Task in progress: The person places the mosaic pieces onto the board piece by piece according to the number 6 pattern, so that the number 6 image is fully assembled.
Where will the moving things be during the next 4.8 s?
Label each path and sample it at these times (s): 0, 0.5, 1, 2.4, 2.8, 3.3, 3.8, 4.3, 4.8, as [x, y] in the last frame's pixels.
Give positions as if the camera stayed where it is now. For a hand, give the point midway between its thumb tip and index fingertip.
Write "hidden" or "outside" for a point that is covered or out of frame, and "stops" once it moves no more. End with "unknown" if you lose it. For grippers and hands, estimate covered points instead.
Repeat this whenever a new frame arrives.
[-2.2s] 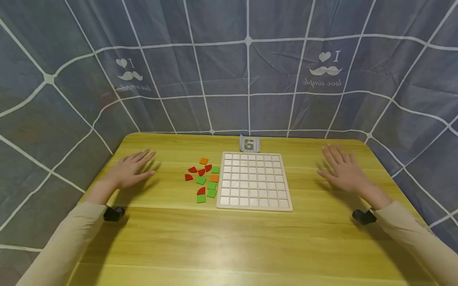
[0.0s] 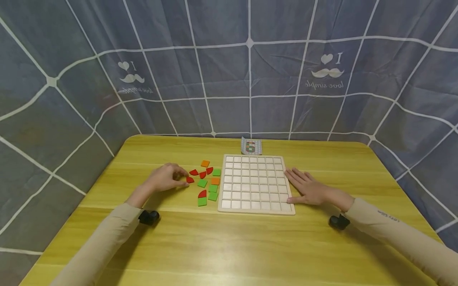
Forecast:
red quarter-circle tile: [190, 180] [190, 180] [190, 180] [190, 179] [193, 177] [206, 172] [219, 169] [227, 166] [235, 165]
left hand: [185, 181] [186, 181] [185, 181] [184, 180] [188, 179] [201, 174] [214, 171] [223, 167] [231, 165]

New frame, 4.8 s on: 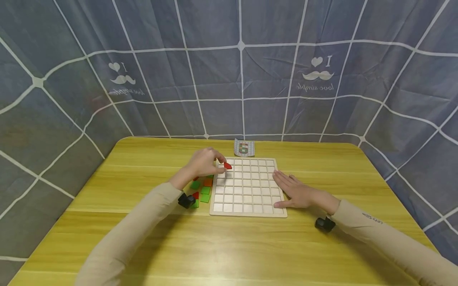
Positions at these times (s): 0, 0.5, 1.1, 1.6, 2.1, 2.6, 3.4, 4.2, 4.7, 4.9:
red quarter-circle tile: [228, 166] [239, 167] [245, 168] [250, 168] [253, 169] stops
left hand: [224, 167] [235, 167] [241, 168] [246, 169] [249, 170] [251, 170] [251, 169] [244, 166] [222, 162] [211, 161]

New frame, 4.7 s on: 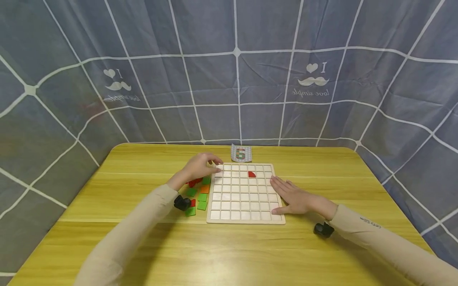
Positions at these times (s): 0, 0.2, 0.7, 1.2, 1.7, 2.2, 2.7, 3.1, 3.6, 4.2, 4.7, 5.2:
left hand: [219, 167] [208, 167] [194, 169] [192, 172] [191, 173] [191, 173] [191, 173] [192, 173] [191, 173] [192, 173] [192, 173] [195, 170]

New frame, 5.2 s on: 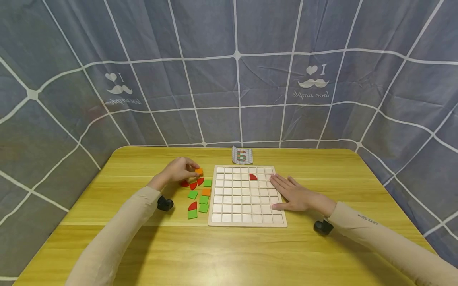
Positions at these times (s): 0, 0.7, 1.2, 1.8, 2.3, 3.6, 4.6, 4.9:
orange square tile: [199, 172] [211, 171] [220, 171] [232, 172] [239, 174] [246, 177] stops
left hand: [196, 172] [209, 173] [218, 173] [229, 174] [237, 175] [243, 177] [211, 171] [198, 174]

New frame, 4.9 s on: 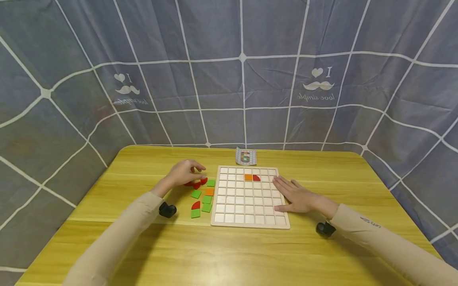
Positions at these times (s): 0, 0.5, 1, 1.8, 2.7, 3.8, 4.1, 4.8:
red quarter-circle tile: [189, 184] [188, 183] [188, 182] [189, 182] [187, 182] [187, 180] [186, 180] [195, 176]
left hand: [202, 174] [189, 180] [186, 183] [188, 182] [186, 183] [186, 181] [186, 181] [195, 177]

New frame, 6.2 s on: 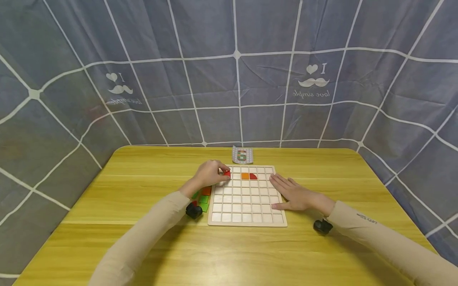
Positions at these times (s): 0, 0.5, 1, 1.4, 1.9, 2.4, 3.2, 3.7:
red quarter-circle tile: [227, 174] [235, 175] stops
left hand: [227, 175] [235, 175] [238, 176] [238, 176] [226, 174] [209, 178] [206, 182] [206, 183]

